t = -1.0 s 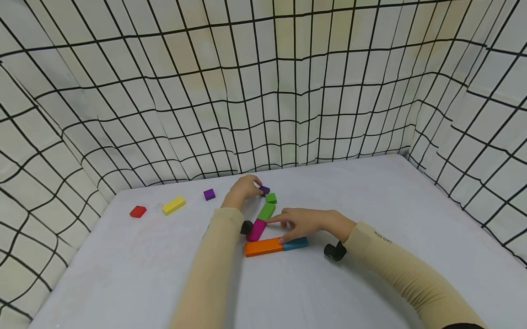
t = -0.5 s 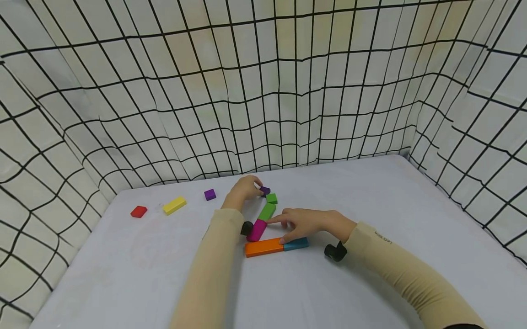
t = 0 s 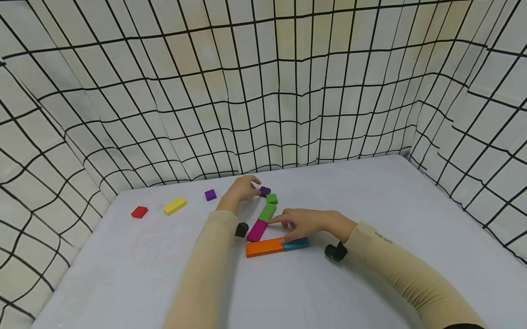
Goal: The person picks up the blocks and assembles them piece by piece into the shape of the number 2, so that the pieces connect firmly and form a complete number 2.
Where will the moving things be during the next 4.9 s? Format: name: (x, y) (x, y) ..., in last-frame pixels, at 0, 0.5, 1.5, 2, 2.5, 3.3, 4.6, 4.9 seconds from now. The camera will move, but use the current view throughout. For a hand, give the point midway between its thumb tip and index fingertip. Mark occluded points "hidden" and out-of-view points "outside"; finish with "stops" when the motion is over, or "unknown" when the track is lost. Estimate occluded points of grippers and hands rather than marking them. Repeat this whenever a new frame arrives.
small bright purple block: (211, 195) (211, 195) (211, 195) (211, 195) (211, 195) (213, 194) (216, 192) (221, 190)
left hand: (250, 188) (242, 182) (211, 185) (201, 191) (201, 192) (203, 193) (207, 192) (213, 189)

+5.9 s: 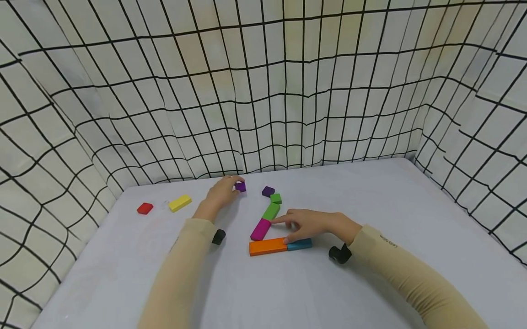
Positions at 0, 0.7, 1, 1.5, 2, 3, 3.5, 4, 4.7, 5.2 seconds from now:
small bright purple block: (240, 186) (244, 187) (247, 187) (251, 188) (253, 188) (256, 189) stops
left hand: (231, 186) (234, 185) (237, 187) (240, 188) (243, 188) (247, 189) (247, 190) (247, 190) (246, 187) (237, 181)

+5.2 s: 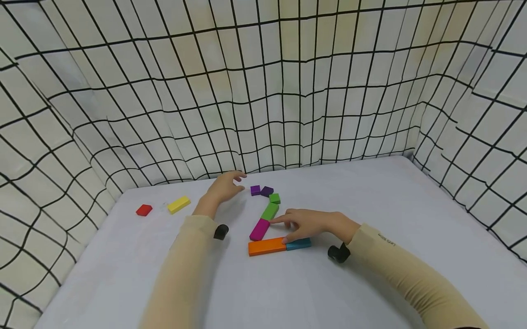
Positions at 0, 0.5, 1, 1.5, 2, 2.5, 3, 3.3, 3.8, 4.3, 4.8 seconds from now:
left hand: (235, 182) (225, 180) (219, 183) (202, 188) (184, 189) (172, 194) (165, 200) (165, 201) (168, 202) stops

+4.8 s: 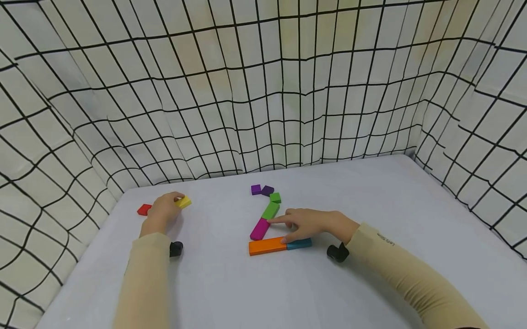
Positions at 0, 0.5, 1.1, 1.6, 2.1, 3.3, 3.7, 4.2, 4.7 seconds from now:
yellow rectangular block: (183, 202) (183, 201) (186, 200) (193, 198) (200, 197) (214, 191) (220, 191) (226, 190) (230, 190)
left hand: (172, 202) (173, 199) (177, 198) (183, 197) (190, 195) (205, 190) unknown

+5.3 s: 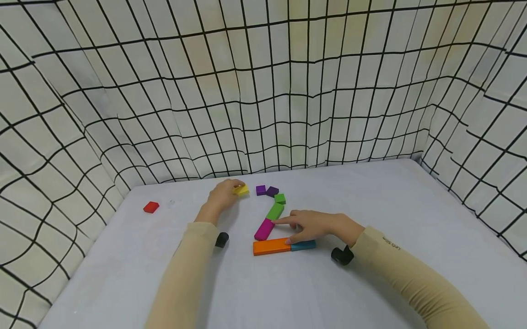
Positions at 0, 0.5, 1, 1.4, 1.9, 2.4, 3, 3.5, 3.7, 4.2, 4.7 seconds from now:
left hand: (230, 189) (233, 191) (235, 191) (236, 191) (237, 192) (237, 191) (238, 192) (229, 184) (224, 182) (210, 182) (182, 188)

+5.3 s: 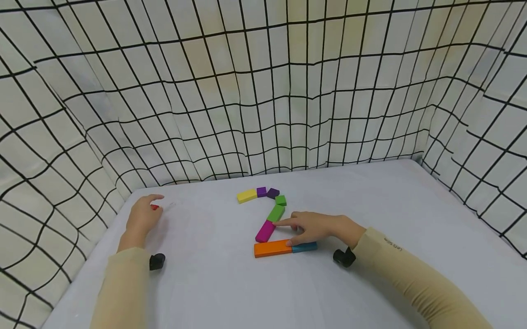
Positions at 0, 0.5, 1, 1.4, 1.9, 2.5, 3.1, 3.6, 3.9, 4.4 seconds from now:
small red block: (154, 207) (154, 207) (154, 207) (155, 209) (155, 208) (161, 202) (170, 198) (183, 195) (188, 195) (196, 196)
left hand: (153, 201) (144, 207) (146, 206) (143, 209) (144, 209) (152, 202) (163, 197) (175, 194) (181, 195) (189, 195)

